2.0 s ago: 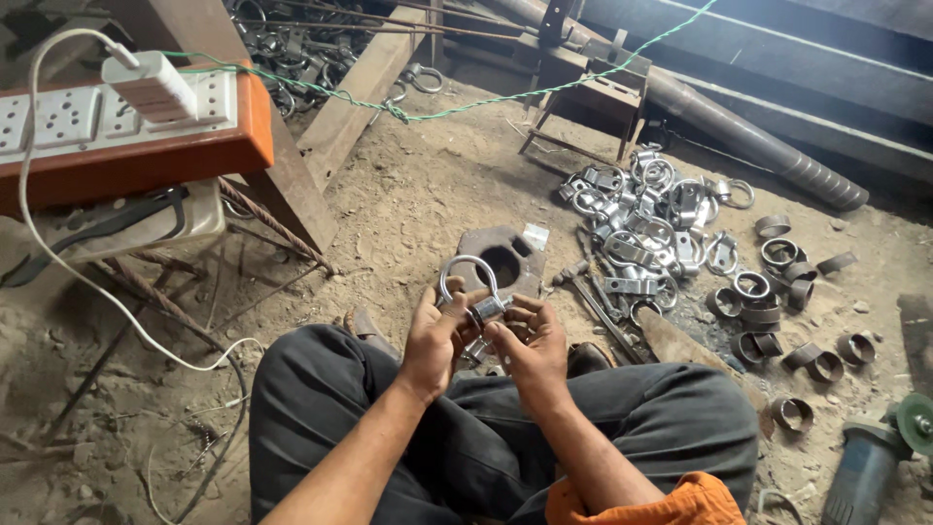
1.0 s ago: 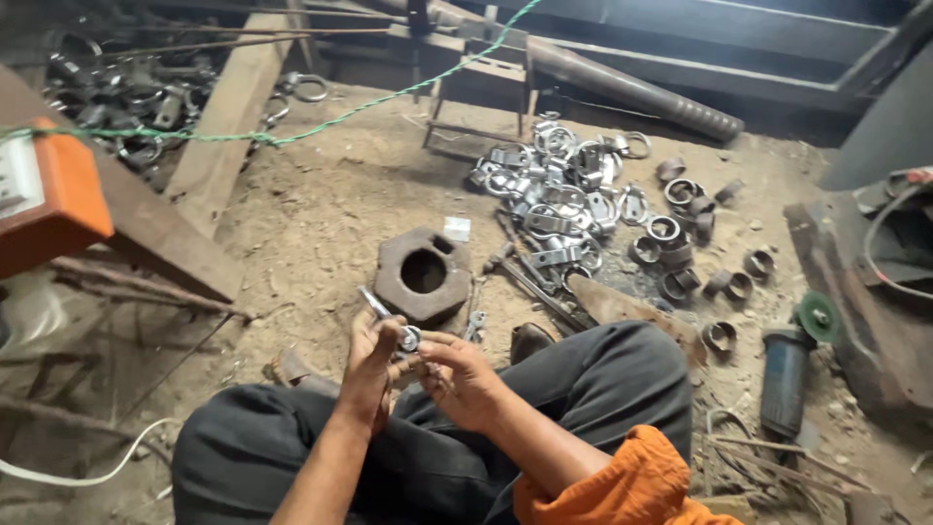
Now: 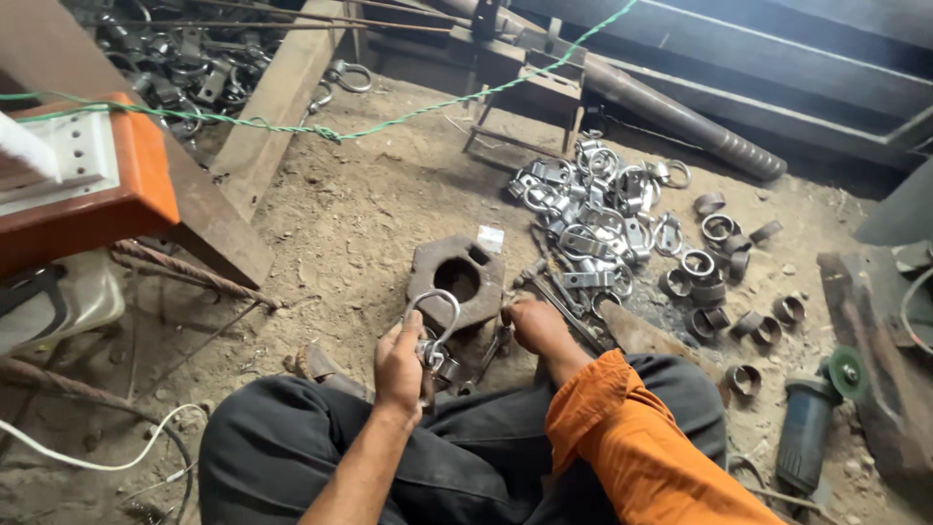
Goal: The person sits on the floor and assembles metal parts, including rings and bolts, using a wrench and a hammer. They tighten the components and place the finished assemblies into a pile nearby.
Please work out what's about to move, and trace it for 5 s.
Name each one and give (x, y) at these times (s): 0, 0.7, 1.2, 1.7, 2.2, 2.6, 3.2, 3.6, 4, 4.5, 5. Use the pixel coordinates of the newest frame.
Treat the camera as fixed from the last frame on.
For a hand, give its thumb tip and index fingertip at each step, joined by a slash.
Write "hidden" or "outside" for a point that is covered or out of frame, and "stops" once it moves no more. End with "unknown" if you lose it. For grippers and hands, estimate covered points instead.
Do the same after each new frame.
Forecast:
shiny metal ring and bracket assembly: (432, 335) (428, 335) (446, 335) (450, 338) (449, 334) (450, 333) (439, 330) (440, 330) (425, 322) (441, 343) (426, 339)
open-ended steel wrench: (493, 351) (493, 351) (493, 351) (493, 351) (493, 351) (493, 351) (493, 351) (493, 351) (493, 351) (481, 360) (469, 370)
left hand: (414, 312)/(425, 335) (408, 315)/(421, 331) (427, 323)/(445, 335) (438, 331)/(451, 338) (443, 330)/(443, 342) (443, 331)/(444, 339) (429, 323)/(438, 335) (433, 324)/(439, 331) (415, 314)/(426, 326) (414, 318)/(435, 326) (402, 312)/(412, 336)
right hand: (521, 328)/(509, 322) (511, 324)/(516, 317) (476, 363)/(469, 348) (476, 363)/(471, 350) (469, 356)/(472, 357) (471, 347)/(469, 362) (509, 333)/(477, 349) (460, 354)/(461, 360) (511, 324)/(515, 321) (491, 375)/(480, 365) (487, 366)/(486, 365)

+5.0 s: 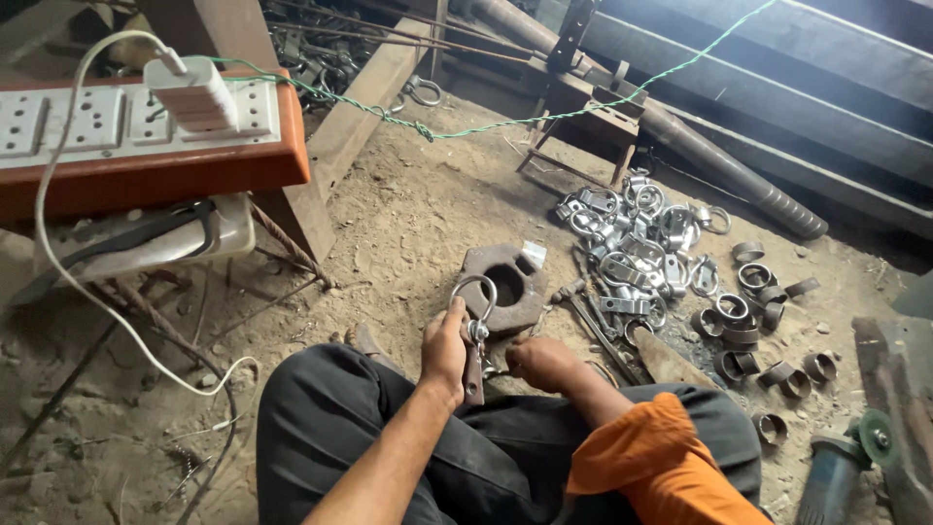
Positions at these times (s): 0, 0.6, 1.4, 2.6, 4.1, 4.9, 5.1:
shiny metal ring and bracket assembly: (474, 328) (481, 343) (493, 363) (462, 325) (451, 313) (464, 328) (488, 331)
open-ended steel wrench: (500, 370) (523, 352) (547, 374) (481, 370) (506, 359) (483, 365) (493, 387)
left hand: (455, 300)/(461, 324) (467, 314)/(478, 333) (495, 331)/(498, 355) (435, 306)/(453, 322) (427, 304)/(448, 319) (440, 310)/(457, 326) (458, 318)/(469, 330)
right hand: (517, 369)/(517, 368) (529, 369)/(519, 351) (541, 383)/(539, 373) (493, 376)/(491, 411) (512, 361)/(512, 404) (491, 370)/(496, 408) (499, 388)/(495, 435)

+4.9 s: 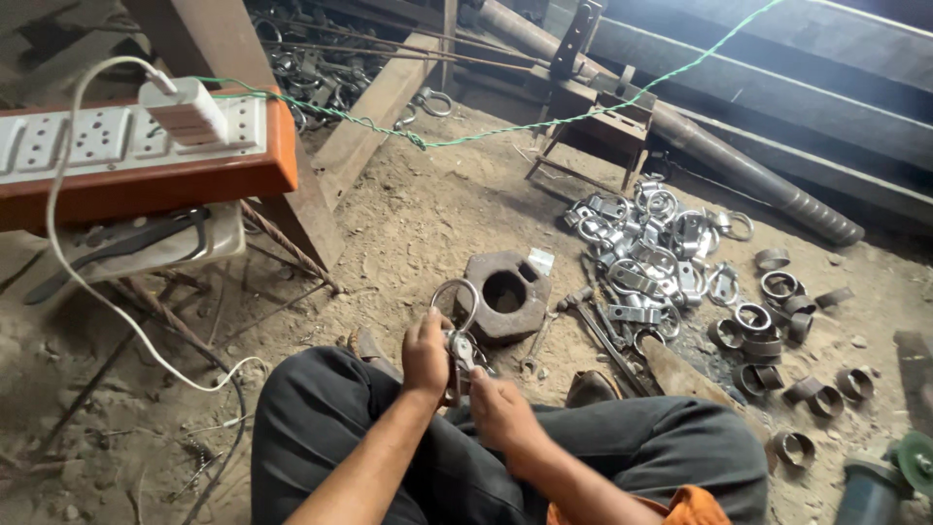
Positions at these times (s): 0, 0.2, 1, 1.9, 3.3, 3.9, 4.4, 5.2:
shiny metal ring and bracket assembly: (456, 328) (474, 330) (469, 347) (463, 322) (483, 356) (465, 359) (459, 349) (444, 328)
open-ended steel wrench: (469, 365) (476, 385) (495, 364) hidden (525, 310) (505, 371) (488, 368) (494, 360)
left hand: (433, 310)/(450, 326) (443, 317)/(456, 329) (462, 321)/(467, 341) (446, 311)/(455, 329) (472, 326)/(481, 354) (464, 326)/(477, 321) (452, 330)/(456, 320) (430, 312)/(430, 304)
right hand: (479, 370)/(483, 407) (485, 387)/(476, 433) (492, 365)/(522, 385) (521, 344)/(508, 365) (521, 329)/(512, 332) (503, 376)/(505, 365) (489, 369)/(508, 379) (465, 378)/(466, 372)

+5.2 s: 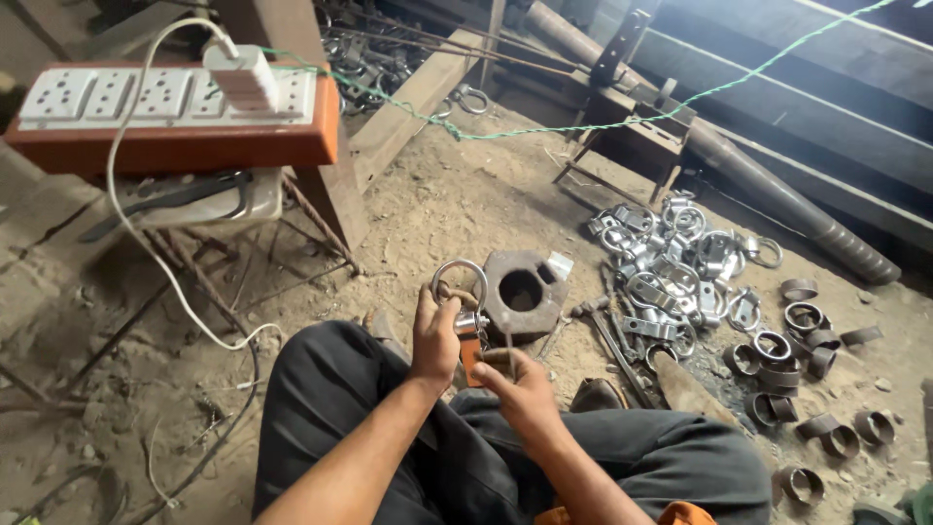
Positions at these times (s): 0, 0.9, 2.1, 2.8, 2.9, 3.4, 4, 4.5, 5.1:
shiny metal ring and bracket assembly: (465, 316) (478, 336) (470, 351) (460, 346) (461, 349) (470, 342) (456, 322) (467, 330) (459, 328)
open-ended steel wrench: (510, 354) (536, 350) (538, 334) (534, 340) (556, 329) (542, 350) (502, 344) (494, 359) (492, 359)
left hand: (454, 300)/(455, 292) (456, 299)/(494, 300) (414, 281)/(477, 293) (399, 280)/(463, 283) (395, 281)/(463, 284) (413, 284)/(477, 293) (423, 279)/(457, 280) (446, 295)/(477, 291) (423, 284)/(462, 288)
right hand: (480, 368)/(482, 362) (540, 339)/(518, 350) (498, 366)/(505, 346) (526, 354)/(518, 347) (551, 340)/(543, 354) (555, 333)/(531, 356) (514, 353)/(506, 378) (502, 367)/(488, 401) (500, 366)/(495, 401)

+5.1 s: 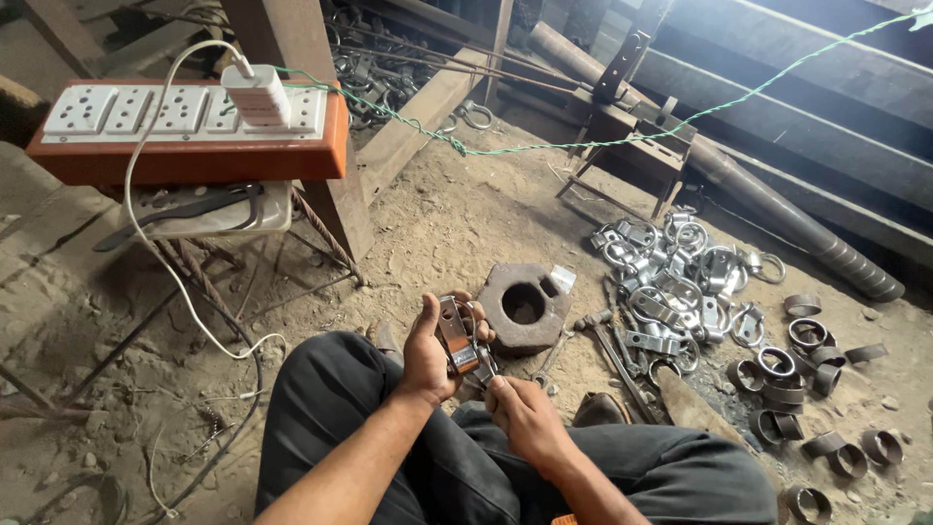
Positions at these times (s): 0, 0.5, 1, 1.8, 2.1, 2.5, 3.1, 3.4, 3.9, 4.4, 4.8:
shiny metal ring and bracket assembly: (458, 338) (458, 337) (457, 335) (477, 353) (490, 341) (491, 344) (471, 367) (470, 344) (477, 349) (469, 346) (469, 350)
open-ended steel wrench: (490, 370) (493, 372) (703, 348) (578, 383) (593, 336) (571, 349) (523, 350) (552, 335) (534, 336) (541, 336) (707, 376)
left hand: (423, 295)/(462, 299) (421, 294)/(461, 298) (415, 291)/(467, 298) (441, 298)/(486, 310) (467, 316)/(509, 324) (473, 336)/(508, 323) (407, 298)/(471, 304) (424, 308)/(488, 316) (433, 313)/(496, 319) (412, 303)/(482, 313) (435, 296)/(478, 309)
right hand: (498, 378)/(493, 412) (495, 380)/(492, 414) (622, 352)/(628, 354) (572, 384)/(564, 377) (578, 351)/(560, 350) (560, 363)/(547, 367) (527, 366)/(510, 369) (555, 358)/(532, 367) (536, 361)/(510, 358) (542, 357)/(531, 370) (640, 378)/(617, 376)

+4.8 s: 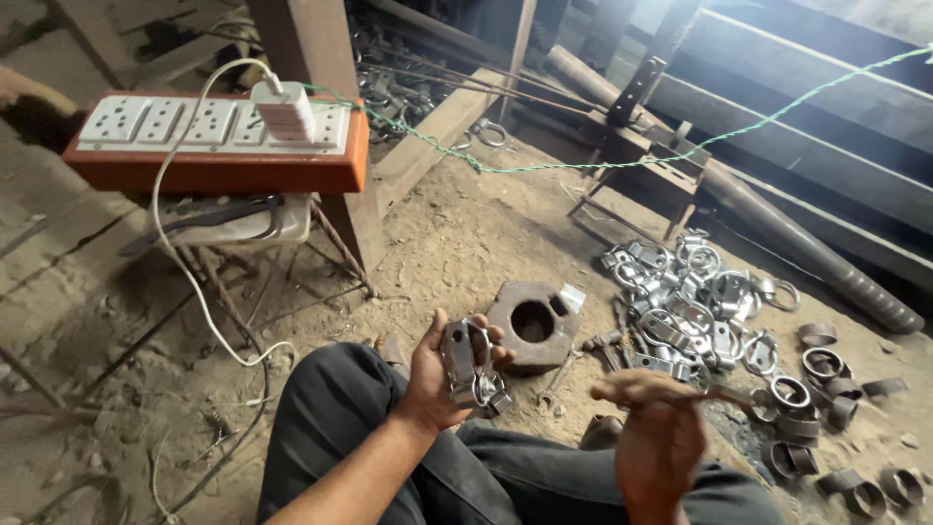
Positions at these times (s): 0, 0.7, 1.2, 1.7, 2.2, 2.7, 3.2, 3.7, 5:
shiny metal ring and bracket assembly: (468, 363) (478, 369) (455, 358) (478, 360) (473, 355) (472, 350) (484, 364) (484, 360) (566, 359)
open-ended steel wrench: (707, 395) (639, 464) (540, 342) (617, 370) (500, 377) (626, 393) (572, 348) (570, 351) (687, 354)
left hand: (435, 308)/(478, 322) (444, 312)/(485, 329) (426, 313)/(455, 319) (453, 316)/(460, 331) (453, 330)/(448, 340) (439, 331)/(461, 349) (459, 330)/(498, 331) (448, 330)/(497, 333) (552, 310)/(574, 330)
right hand: (639, 396)/(617, 393) (587, 407)/(579, 400) (549, 372)/(541, 387) (570, 390)/(547, 395) (510, 393)/(513, 409) (544, 402)/(533, 408) (554, 376)/(539, 370) (552, 379)/(533, 392) (670, 367)/(645, 373)

